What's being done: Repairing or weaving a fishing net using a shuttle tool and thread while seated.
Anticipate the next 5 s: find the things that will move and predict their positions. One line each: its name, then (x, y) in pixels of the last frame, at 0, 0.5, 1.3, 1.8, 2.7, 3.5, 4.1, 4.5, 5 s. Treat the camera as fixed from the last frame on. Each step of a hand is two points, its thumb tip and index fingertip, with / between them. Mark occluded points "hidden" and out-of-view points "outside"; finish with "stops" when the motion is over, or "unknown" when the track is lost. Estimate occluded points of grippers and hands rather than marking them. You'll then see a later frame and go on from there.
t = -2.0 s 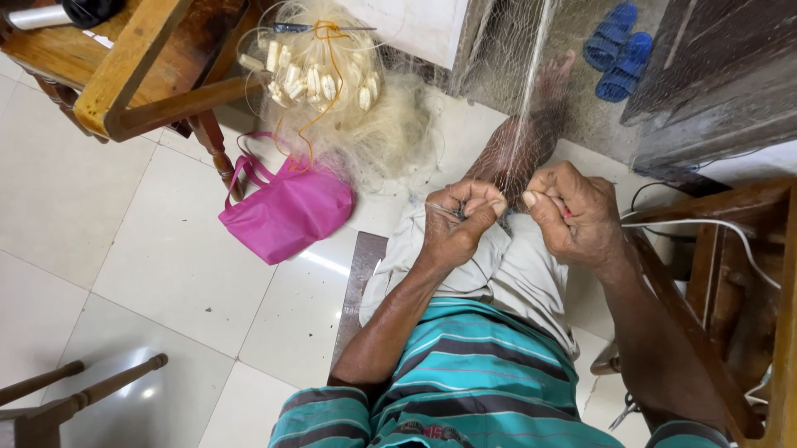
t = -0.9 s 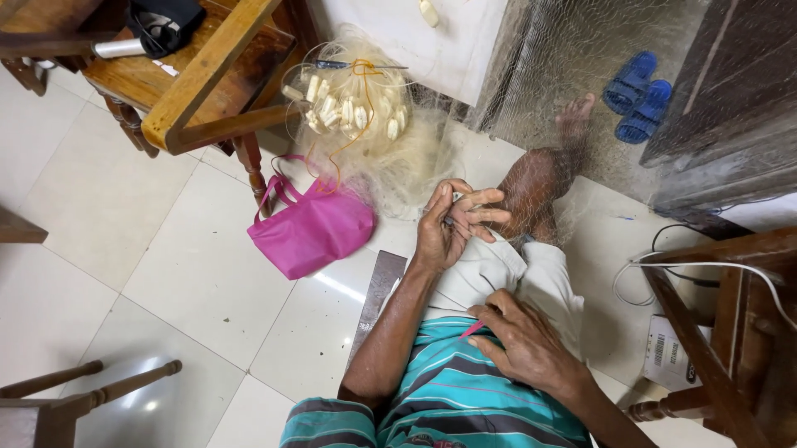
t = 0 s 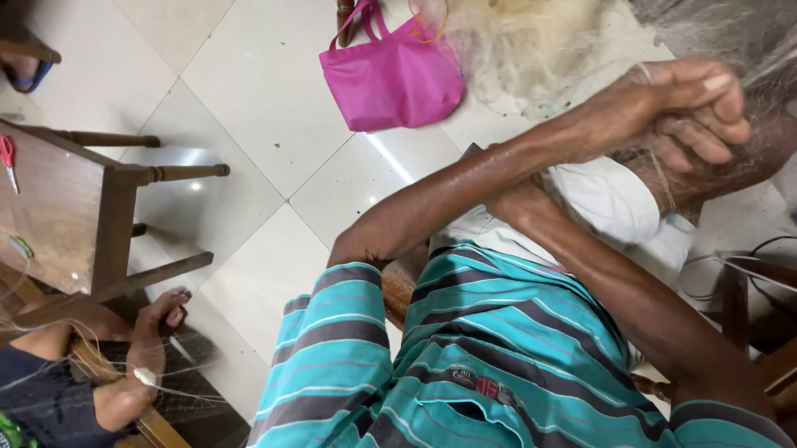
small dark knife: hidden hidden hidden hidden hidden (692, 352) outside outside outside
translucent fishing net: (735, 68) (688, 46) (653, 29) (604, 54) outside outside outside outside outside
left hand: (719, 79)/(729, 109) (673, 60)/(697, 91) (708, 60)/(720, 87) (684, 83)/(676, 98) (640, 43)/(669, 57) (673, 122)/(704, 86) (707, 160)/(730, 152) (710, 131)/(733, 133) (782, 188)/outside
right hand: (495, 204)/(485, 198) (542, 272)/(537, 249) (434, 205)/(441, 201) (428, 211)/(432, 208) (460, 217)/(453, 225) (731, 366)/(697, 350) (782, 169)/(758, 160) outside/(788, 204) outside

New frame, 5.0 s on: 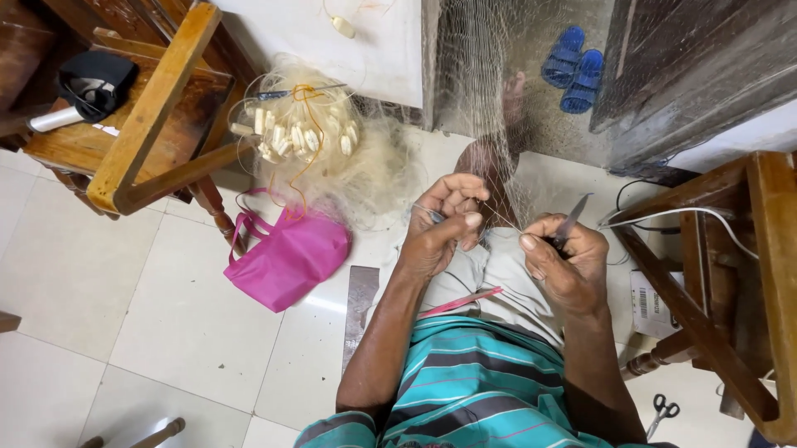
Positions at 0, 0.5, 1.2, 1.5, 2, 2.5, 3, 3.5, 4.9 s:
small dark knife: (565, 229) (603, 257) (580, 243) (583, 241) (583, 241) (549, 208) (508, 217) stops
left hand: (479, 218)/(477, 181) (520, 229)/(515, 208) (490, 222)/(484, 213) (495, 221)/(492, 214) (497, 216)/(497, 216) (498, 217)/(497, 218) (499, 216)/(496, 220) (498, 220)/(497, 225) (505, 218)/(506, 222)
right hand: (521, 236)/(522, 239) (550, 256)/(554, 256) (535, 246)/(536, 250) (541, 240)/(544, 243) (538, 243)/(539, 244) (546, 206)/(532, 216) (506, 216)/(505, 234) (509, 213)/(510, 248) (508, 221)/(516, 259)

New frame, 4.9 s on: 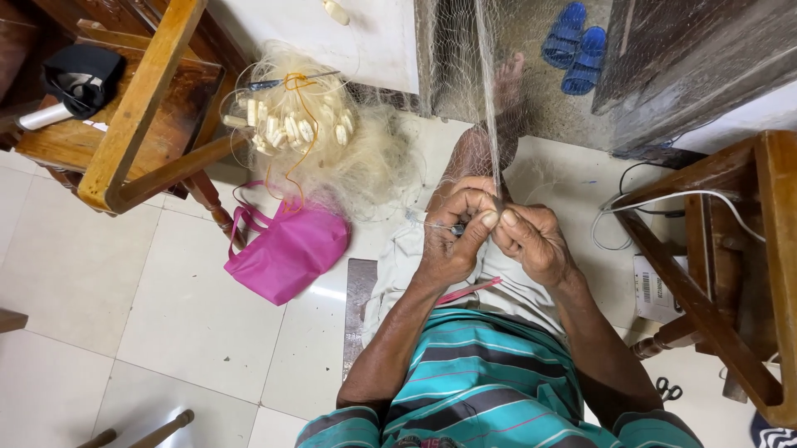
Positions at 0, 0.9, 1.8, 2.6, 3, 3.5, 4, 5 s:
pink netting shuttle: (468, 290) (468, 290) (468, 290) (468, 290) (475, 293) (548, 236) (550, 256) (463, 209)
small dark knife: (502, 209) (604, 200) hidden hidden hidden (466, 303) stops
translucent fishing net: (491, 106) (470, 94) (468, 108) (474, 88) (481, 99) (474, 113) (452, 113) (412, 135)
left hand: (498, 210)/(500, 214) (397, 186)/(414, 176) (366, 198)/(398, 192) (354, 193)/(388, 187) (362, 194)/(395, 191) (362, 209)/(395, 202) (404, 227)/(436, 224) (382, 227)/(409, 225)
right hand: (503, 211)/(512, 250) (604, 203)/(578, 198) (461, 314)/(455, 316) (465, 285)/(472, 287) (463, 313)/(474, 305) (507, 250)/(505, 248) (522, 267)/(523, 272) (447, 206)/(451, 202)

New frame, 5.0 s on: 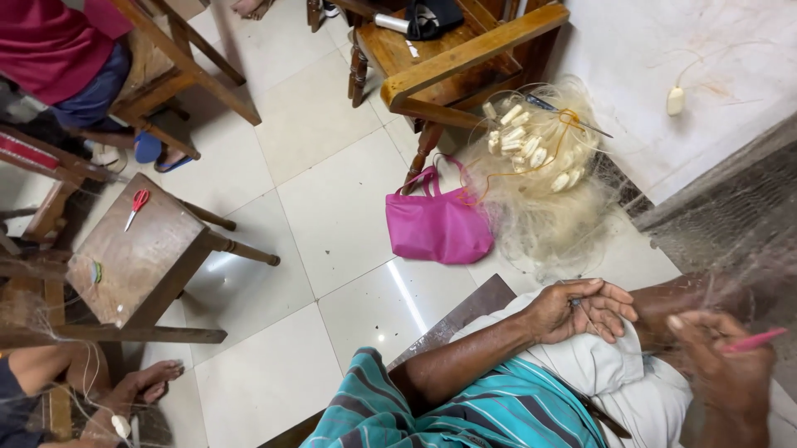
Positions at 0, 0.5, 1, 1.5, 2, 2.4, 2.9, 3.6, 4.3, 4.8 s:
pink netting shuttle: (747, 342) outside outside outside (715, 419) (722, 434) outside outside outside outside
translucent fishing net: (716, 243) (745, 244) outside (771, 267) (774, 275) (755, 287) (749, 311) (726, 308) (784, 307) (793, 298)
left hand: (602, 284)/(632, 304) (596, 286)/(622, 301) (585, 284)/(598, 290) (596, 287)/(615, 292) (614, 303)/(643, 299) (597, 293)/(621, 289) (580, 280)/(601, 279) (535, 251)/(549, 251) (730, 307)/(700, 262) (661, 224)/(657, 227)
right hand: (676, 321)/(684, 322) (778, 332)/(766, 313) outside outside (678, 395)/(641, 369) (717, 403)/(713, 391) (741, 430)/(734, 418) (733, 426)/(721, 407) (707, 422)/(704, 400) (710, 431)/(713, 415)

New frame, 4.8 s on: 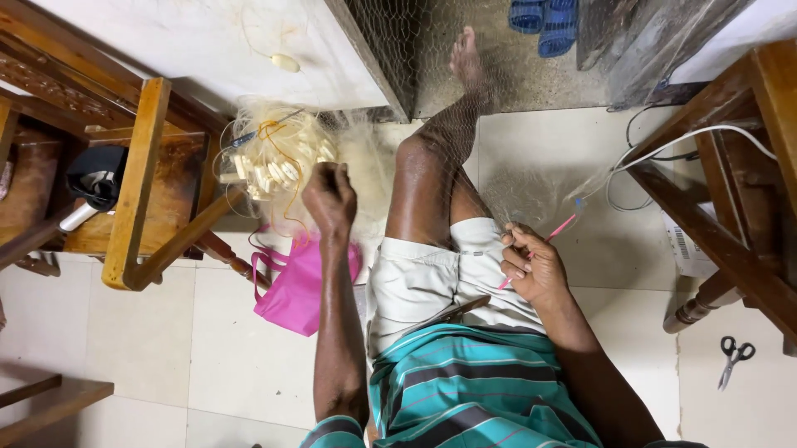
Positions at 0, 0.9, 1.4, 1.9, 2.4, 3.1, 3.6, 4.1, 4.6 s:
pink netting shuttle: (539, 248) (536, 235) (550, 243) (563, 316) (471, 178) (430, 134) (386, 107) (372, 97) (375, 72)
translucent fishing net: (442, 118) (432, 167) (447, 158) (441, 153) (424, 156) (428, 164) (403, 168) (368, 164) (353, 154)
left hand: (341, 165)/(342, 170) (315, 155)/(316, 164) (453, 265)/(461, 252) (411, 244)/(423, 234) (393, 253)/(405, 240) (352, 255)/(363, 245) (324, 255)/(335, 244) (318, 243)/(316, 226) (329, 234)/(321, 217)
right hand: (517, 231)/(507, 222) (509, 224)/(503, 220) (519, 242)/(503, 221) (541, 329)/(533, 323) (456, 196)/(463, 182) (422, 155)/(424, 156) (368, 119)/(381, 120) (349, 98)/(372, 101) (359, 77)/(365, 78)

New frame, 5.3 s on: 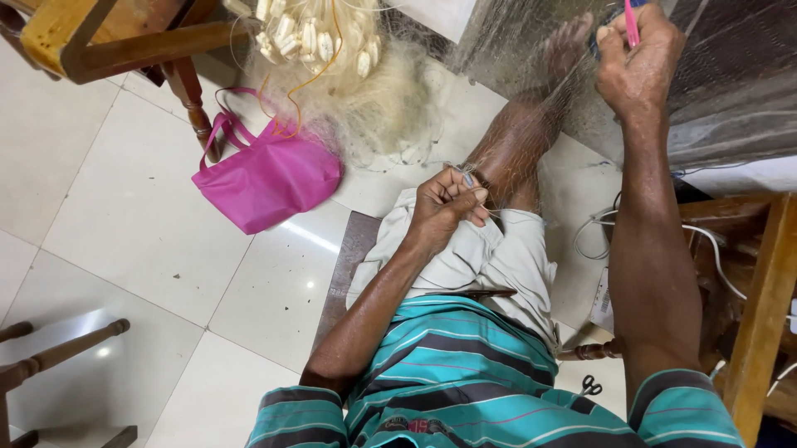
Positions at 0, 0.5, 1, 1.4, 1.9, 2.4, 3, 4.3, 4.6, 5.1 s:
pink netting shuttle: (631, 25) (637, 46) (634, 66) (714, 89) (593, 224) (624, 242) (632, 240) (641, 226) (633, 230) (633, 232)
translucent fishing net: (542, 93) (561, 110) (560, 113) (565, 119) (559, 133) (558, 143) (562, 152) (572, 154) (569, 151) (565, 147)
left hand: (485, 192)/(475, 192) (510, 221)/(494, 216) (517, 219)/(507, 209) (536, 202)/(542, 206) (528, 200)/(538, 205) (511, 193)/(521, 199) (502, 188)/(510, 191) (531, 214)/(536, 208) (534, 200)/(535, 198) (521, 185)/(524, 186)
right hand: (604, 26)/(613, 37) (621, 42)/(626, 53) (618, 65)/(621, 75) (661, 97)/(680, 86) (573, 212)/(557, 202) (582, 228)/(582, 228) (589, 216)/(591, 222) (599, 194)/(601, 201) (591, 202)/(594, 211) (594, 205)/(596, 212)

